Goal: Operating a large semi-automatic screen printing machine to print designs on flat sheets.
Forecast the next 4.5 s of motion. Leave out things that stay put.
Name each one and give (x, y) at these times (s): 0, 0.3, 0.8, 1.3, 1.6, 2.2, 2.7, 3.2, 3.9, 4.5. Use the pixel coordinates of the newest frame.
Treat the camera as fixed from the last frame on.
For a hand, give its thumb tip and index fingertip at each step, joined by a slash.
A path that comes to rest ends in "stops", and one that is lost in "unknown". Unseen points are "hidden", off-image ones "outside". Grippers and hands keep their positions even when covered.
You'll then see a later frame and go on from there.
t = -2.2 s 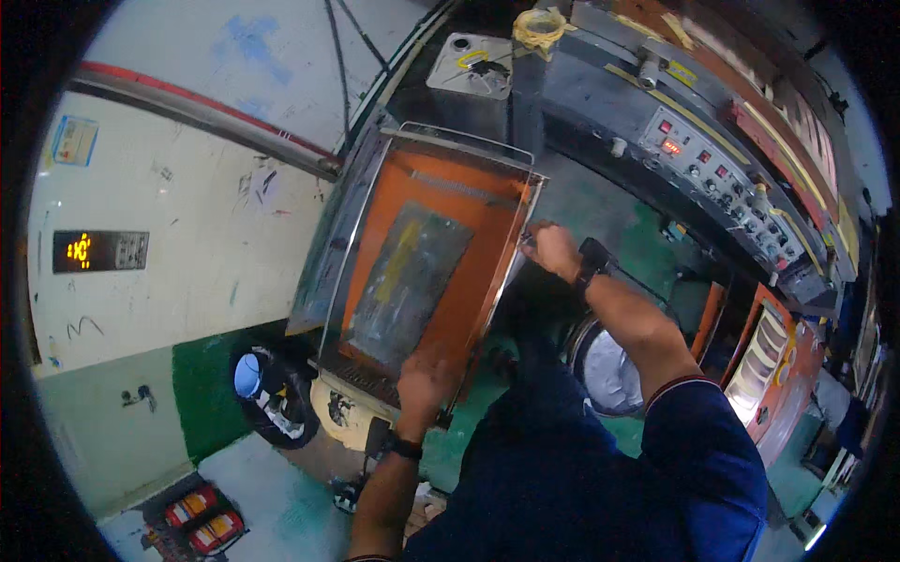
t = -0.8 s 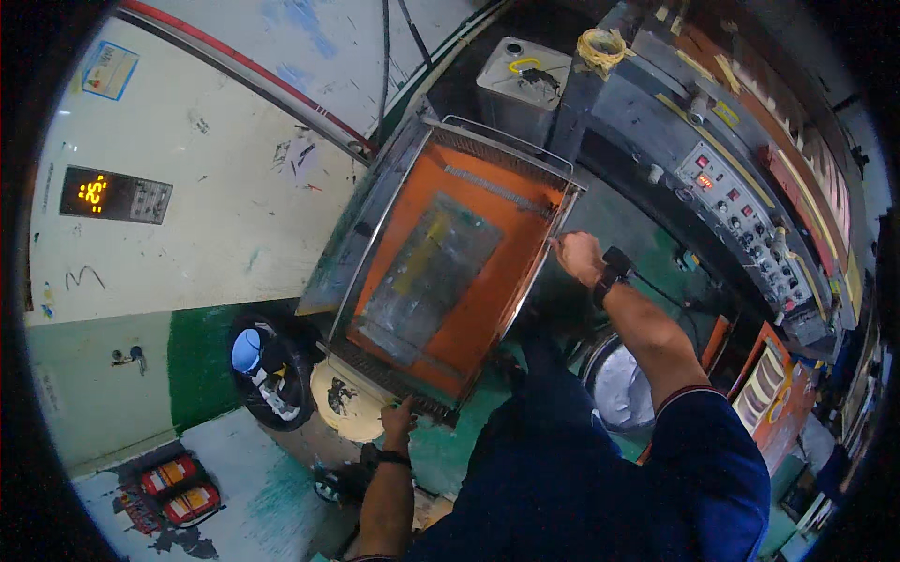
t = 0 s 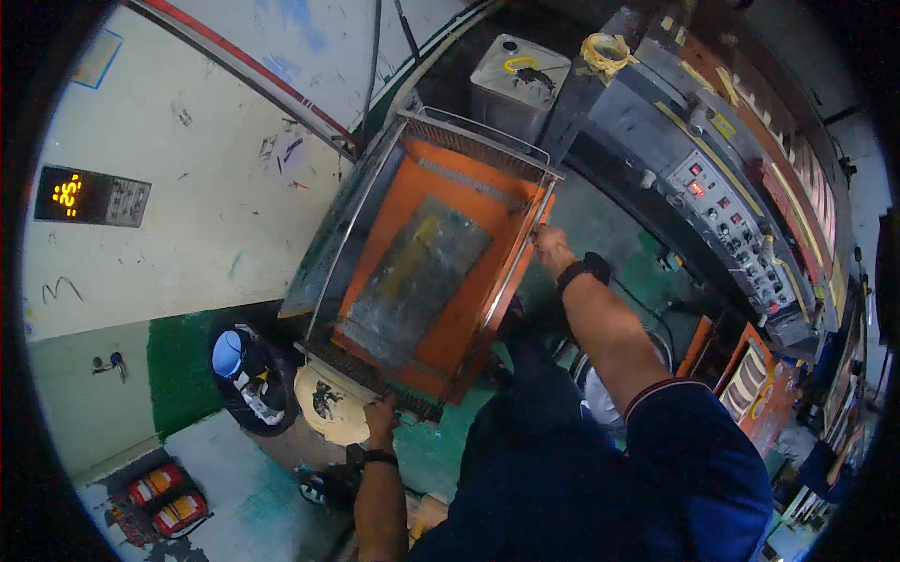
metal wire rack: (432, 267) (423, 272) (400, 270) (432, 237) (434, 234) (441, 239) stops
left hand: (393, 395)/(388, 401) (392, 396)/(385, 401) (332, 365)/(323, 362) (362, 198)/(359, 195) (352, 188)/(350, 189) (409, 229)/(404, 220) (485, 432)/(478, 430) (587, 310)/(579, 312) (593, 295)/(587, 294) (545, 353)/(541, 350)
right hand: (537, 228)/(531, 237) (534, 226)/(528, 238) (516, 232)/(528, 237) (519, 243)/(522, 243) (516, 249)/(521, 249) (597, 277)/(598, 273) (659, 341)/(655, 348) (697, 320)/(692, 323) (689, 369)/(685, 370) (687, 418)/(681, 415)

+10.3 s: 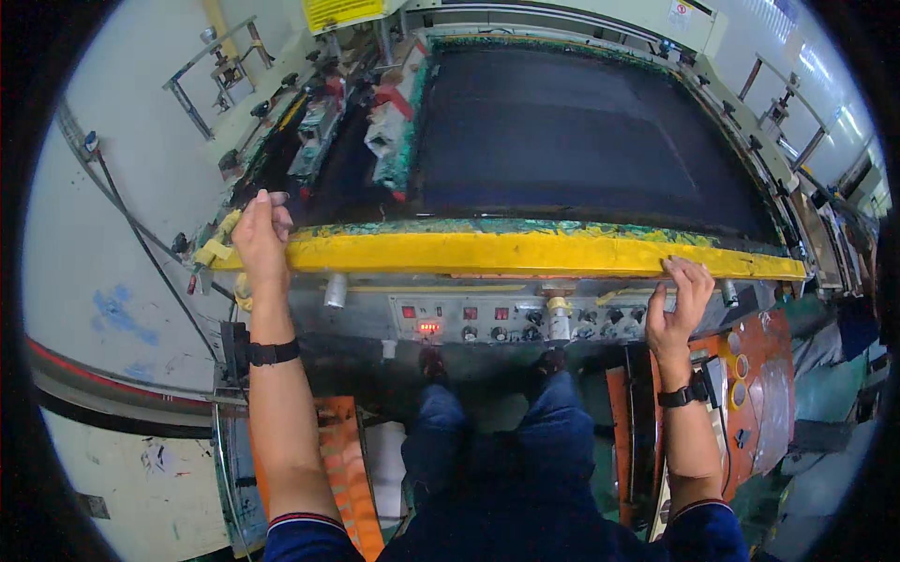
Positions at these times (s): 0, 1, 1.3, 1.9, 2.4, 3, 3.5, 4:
yellow-edged printing screen frame: (520, 148) (494, 143) (490, 139) (534, 144) (511, 153) (468, 145) (531, 162) (583, 156)
left hand: (264, 191)/(284, 196) (281, 193)/(299, 210) (274, 199)/(280, 202) (226, 232)/(216, 226) (175, 272)/(174, 265) (217, 249)/(202, 228) (219, 270)/(219, 238) (311, 200)/(309, 166)
right hand: (668, 287)/(670, 263) (670, 285)/(673, 261) (672, 283)/(673, 259) (677, 295)/(679, 271) (642, 285)/(641, 262) (680, 294)/(681, 267) (667, 295)/(670, 273) (657, 292)/(661, 267)

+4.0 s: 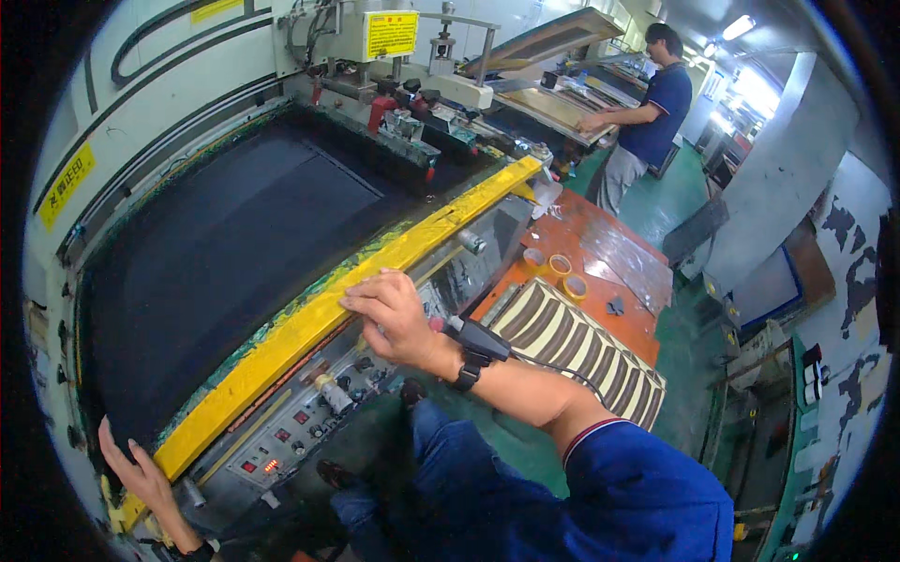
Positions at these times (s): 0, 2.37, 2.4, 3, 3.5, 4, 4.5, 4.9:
patterned sheet with glossy black coating: hidden (204, 310) (202, 315) (191, 357) (198, 327) (219, 264) (230, 261) (229, 263)
left hand: (124, 444)/(105, 421) (106, 446)/(109, 435) (108, 454)/(111, 442) unknown
right hand: (373, 318)/(350, 302) (381, 130)/(362, 147) (389, 130)/(366, 151) (436, 221)/(430, 186) (402, 138)/(396, 157) (392, 131)/(389, 132) (404, 132)/(399, 133) (395, 137)/(391, 140)

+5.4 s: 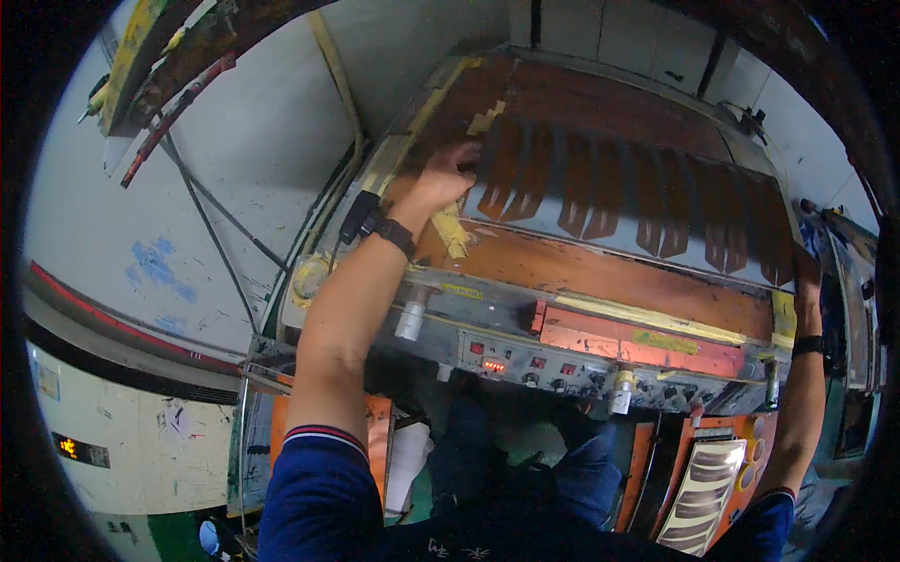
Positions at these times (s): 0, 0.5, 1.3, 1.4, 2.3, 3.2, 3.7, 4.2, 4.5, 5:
cream and brown patterned sheet: (339, 471) (339, 471) (339, 471) (339, 471) (339, 471) (339, 471) (339, 471) (342, 494) (320, 495) (353, 466)
left hand: (471, 176)/(477, 147) (450, 205)/(449, 179) (428, 217)/(436, 182) (430, 222)/(441, 186) (447, 225)/(460, 195) (436, 316)/(445, 295) (301, 439)/(297, 425) (327, 508)/(317, 507) (290, 518)/(287, 519) (250, 528)/(250, 526)
right hand: (797, 251)/(794, 244) (792, 253)/(788, 245) (795, 254)/(791, 246) (795, 252)/(791, 245) (790, 249)/(785, 243) (783, 353)/(781, 339) (687, 394)/(687, 375) (620, 398)/(617, 382) (616, 414)/(614, 398) (530, 459)/(538, 410)

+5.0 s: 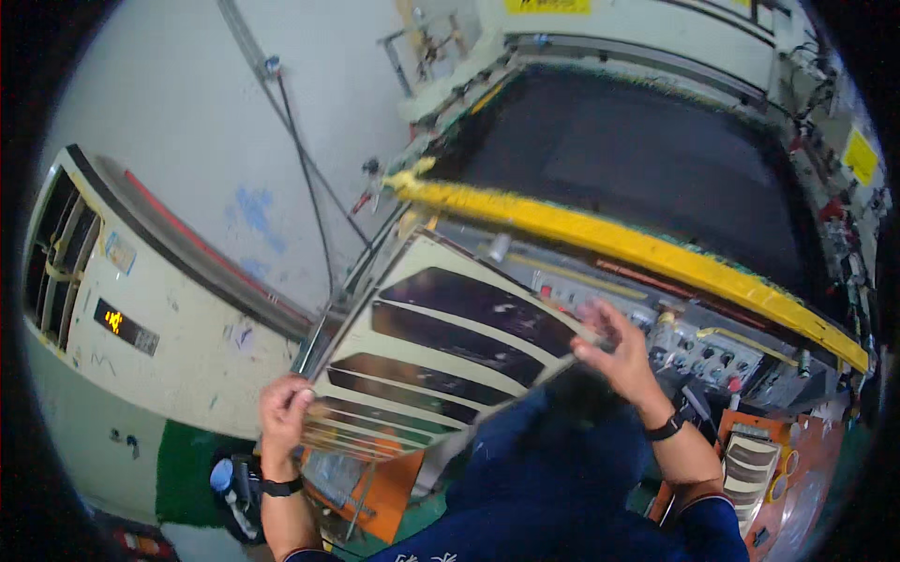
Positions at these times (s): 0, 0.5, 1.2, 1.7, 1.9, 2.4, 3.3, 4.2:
cream and brown patterned sheet: (429, 351) (555, 327) (561, 293) (602, 324) (635, 414) (601, 387) (617, 372) (576, 389)
left hand: (310, 391)/(307, 395) (426, 337)/(422, 342) (378, 317)/(384, 314) (409, 300)/(407, 312) (404, 303)/(417, 282) (457, 323)/(460, 330) (413, 324)/(423, 328) (418, 345)/(430, 351)
right hand: (581, 345)/(589, 308) (674, 371)/(671, 363) (689, 336)/(683, 330) (713, 345)/(711, 340) (649, 365)/(658, 365) (701, 356)/(707, 338) (711, 430)/(715, 413) (704, 460)/(710, 442)

